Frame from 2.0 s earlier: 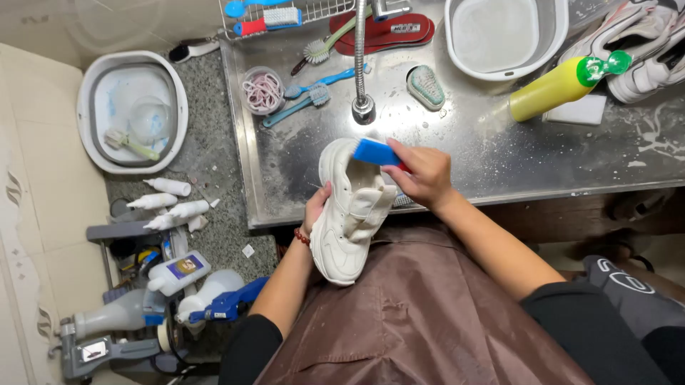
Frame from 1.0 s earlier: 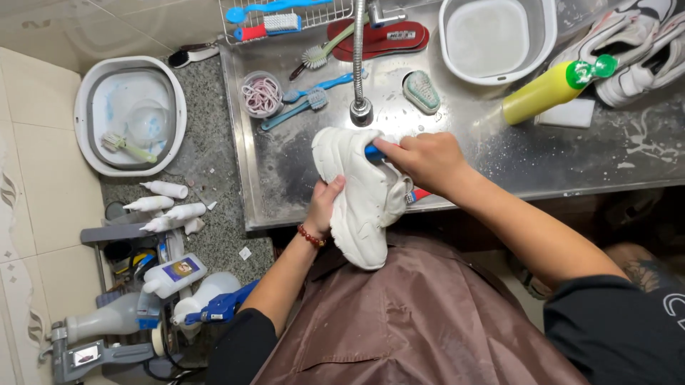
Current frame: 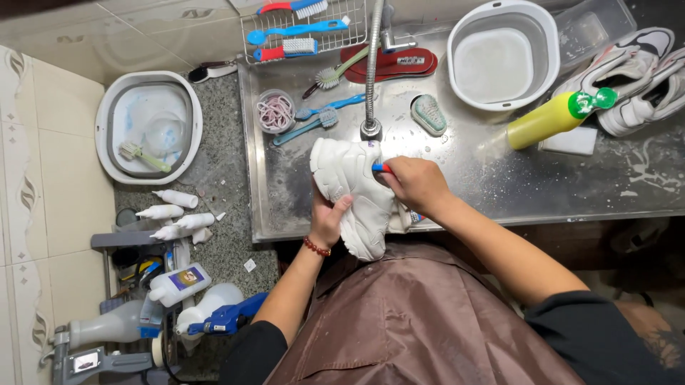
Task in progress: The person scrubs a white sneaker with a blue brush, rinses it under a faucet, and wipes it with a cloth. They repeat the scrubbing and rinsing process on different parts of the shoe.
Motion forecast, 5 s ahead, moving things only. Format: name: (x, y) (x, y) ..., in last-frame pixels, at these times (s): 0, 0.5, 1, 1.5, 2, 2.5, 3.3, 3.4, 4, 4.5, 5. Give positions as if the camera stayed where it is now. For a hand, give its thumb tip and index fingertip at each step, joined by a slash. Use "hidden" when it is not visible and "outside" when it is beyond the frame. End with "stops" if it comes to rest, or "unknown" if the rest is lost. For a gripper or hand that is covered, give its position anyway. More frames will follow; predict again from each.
white sneaker with blue logo: (354, 196) (352, 192) (351, 196) (349, 202) (315, 207) (335, 219) (338, 188) (341, 194) (349, 194) (325, 191) (333, 194)
blue scrub brush with red handle: (383, 168) (380, 164) (381, 163) (381, 166) (431, 159) (382, 177) (378, 164) (383, 171) (380, 169) (420, 162) (428, 175)
left hand: (348, 196)/(332, 166) (345, 191)/(333, 164) (338, 188)/(331, 163) (337, 190)/(332, 168) (294, 191)/(316, 179) (317, 196)/(340, 189) (332, 192)/(302, 152) (334, 200)/(309, 159) (340, 197)/(319, 156) (300, 180)/(320, 170) (306, 174)/(351, 162)
right hand: (384, 175)/(392, 171) (381, 171)/(384, 166) (382, 171)/(388, 168) (382, 174)/(392, 173) (432, 167)/(444, 170) (391, 184)/(396, 191) (381, 175)/(383, 172) (379, 175)/(386, 176) (378, 175)/(386, 178) (428, 174)/(422, 184) (437, 190)/(430, 195)

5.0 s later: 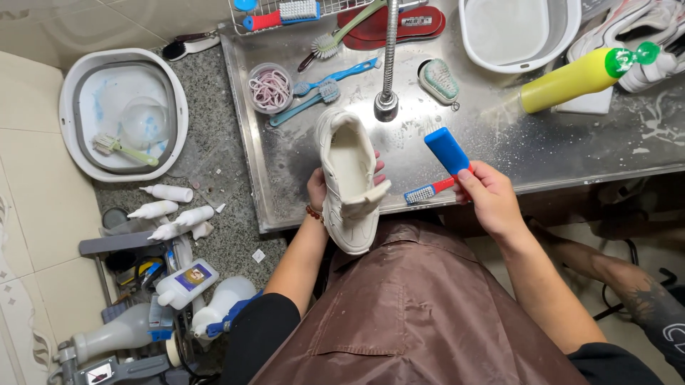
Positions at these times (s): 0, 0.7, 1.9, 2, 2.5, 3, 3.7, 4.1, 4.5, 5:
white sneaker with blue logo: (349, 182) (365, 163) (360, 164) (364, 164) (386, 182) (387, 167) (378, 166) (377, 149) (387, 142) (395, 157)
blue scrub brush with red handle: (453, 157) (417, 156) (505, 162) (512, 151) (485, 125) (452, 106) (447, 142) stops
left hand: (319, 163)/(365, 145) (342, 163)/(349, 146) (327, 184)/(333, 160) (337, 186)/(337, 158) (340, 209)/(342, 179) (359, 186)/(355, 175) (361, 176)/(362, 160) (368, 166)/(366, 150) (382, 152)/(370, 149) (384, 152)/(383, 133)
right hand: (462, 172)/(454, 177) (404, 157)/(422, 168) (451, 174)/(470, 175) (460, 162)/(483, 168) (455, 139)/(470, 142) (430, 117)/(429, 109) outside (434, 17)/(427, 2) (401, 148)/(408, 120) (411, 145)/(404, 132)

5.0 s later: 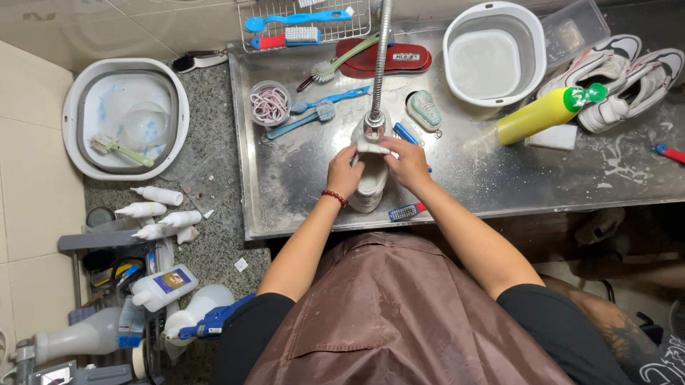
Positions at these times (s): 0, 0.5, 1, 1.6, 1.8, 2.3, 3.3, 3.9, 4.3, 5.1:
white sneaker with blue logo: (370, 166) (371, 171) (368, 177) (365, 181) (362, 178) (367, 180) (373, 176) (373, 173) (367, 179) (367, 176)
flexible chrome faucet spout: (374, 123) (374, 123) (374, 123) (367, 123) (364, 100) (375, 104) stops
left hand: (360, 162)/(360, 144) (366, 160)/(364, 152) (375, 156)/(369, 147) (360, 139)/(365, 143) (364, 139)/(365, 138) (375, 140)/(375, 131) (377, 139)/(380, 132) (377, 129)/(373, 117) (356, 117)/(359, 129) (365, 121)/(367, 128)
right hand: (385, 155)/(379, 143) (386, 178)/(385, 165) (390, 151)/(391, 156) (363, 138)/(363, 114) (357, 115)/(361, 88) (376, 130)/(381, 90) (399, 138)/(393, 136) (383, 129)/(379, 127) (365, 138)/(363, 130) (380, 114)/(372, 124)

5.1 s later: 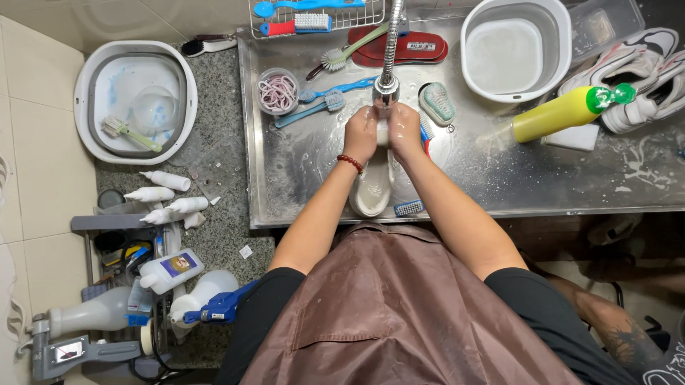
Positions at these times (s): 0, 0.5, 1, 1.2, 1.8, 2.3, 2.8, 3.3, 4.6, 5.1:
white sneaker with blue logo: (375, 166) (375, 163) (375, 166) (373, 166) (375, 165) (373, 167) (375, 159) (375, 163) (367, 157) (367, 139)
left hand: (375, 109)/(377, 116) (378, 119)/(380, 121) (379, 130)/(377, 124) (380, 122)/(375, 125) (377, 129)/(375, 118) (375, 140)/(372, 135) (367, 154)/(371, 149) (383, 126)/(380, 130) (369, 121)/(355, 129) (378, 132)/(354, 101)
right hand: (392, 103)/(383, 112) (395, 119)/(391, 122) (391, 123)/(385, 116) (390, 114)/(384, 120) (388, 115)/(385, 119) (391, 129)/(384, 122) (387, 142)/(385, 138) (389, 124)/(386, 120) (385, 122)/(381, 105) (387, 134)/(384, 138)

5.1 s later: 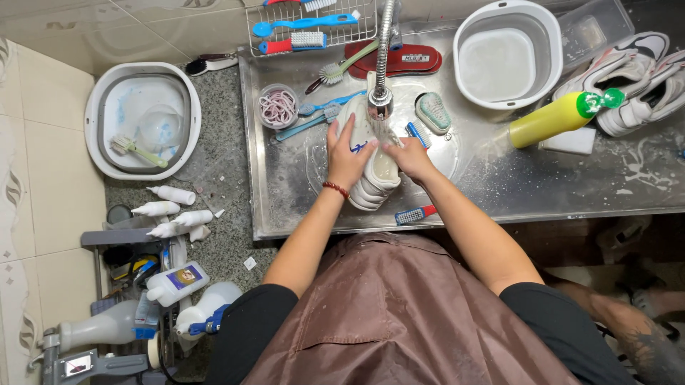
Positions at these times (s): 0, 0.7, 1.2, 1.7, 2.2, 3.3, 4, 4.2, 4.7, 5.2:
white sneaker with blue logo: (366, 152) (352, 123) (358, 119) (359, 118) (381, 146) (425, 128) (421, 129) (417, 130) (412, 133) (385, 121)
left hand: (376, 144)/(351, 116) (363, 143)/(351, 114) (369, 144)/(359, 115) (363, 142)/(356, 114) (361, 148)/(362, 121) (389, 144)/(381, 143) (381, 160)/(389, 149) (383, 152)/(382, 153) (377, 135)/(377, 140) (363, 128)/(372, 122)
right hand: (386, 146)/(383, 150) (381, 138)/(378, 146) (361, 158)/(358, 150) (374, 145)/(371, 151) (405, 99)/(401, 92) (473, 99)/(453, 89) (471, 90)/(441, 82) (467, 95)/(441, 85) (460, 98)/(434, 93) (424, 83)/(418, 76)

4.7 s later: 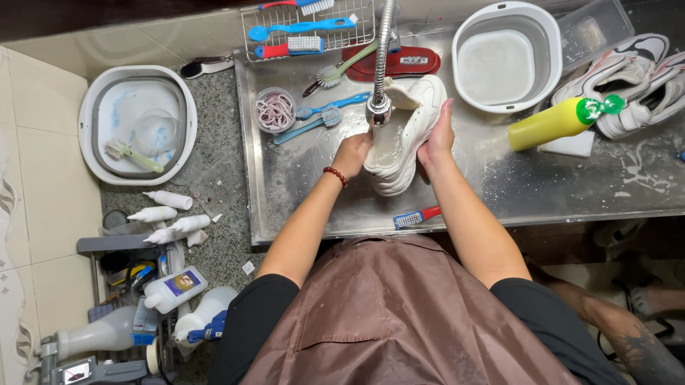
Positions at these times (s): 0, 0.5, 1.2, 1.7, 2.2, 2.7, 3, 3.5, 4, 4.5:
white sneaker with blue logo: (406, 135) (378, 123) (313, 126) (320, 123) (311, 142) (335, 166) (340, 164) (335, 170) (334, 172) (329, 177)
blue scrub brush with red handle: (423, 169) (423, 169) (423, 169) (423, 169) (418, 154) (464, 58) (457, 63) (410, 86) (277, 176) (273, 185)
left hand: (371, 136)/(371, 141) (357, 129)/(366, 124) (327, 157)/(295, 132) (316, 143)/(307, 125) (314, 151)/(291, 147) (323, 170)/(314, 165) (330, 171)/(324, 168) (326, 195)/(327, 169) (346, 200)/(336, 190) (348, 197)/(338, 196)
right hand: (452, 99)/(427, 94) (417, 85)/(411, 78) (390, 80)/(386, 53) (409, 96)/(414, 85) (430, 160)/(426, 149) (473, 70)/(485, 64) (478, 73)/(489, 67) (457, 94)/(466, 84) (370, 188)/(374, 181) (349, 187)/(361, 186)

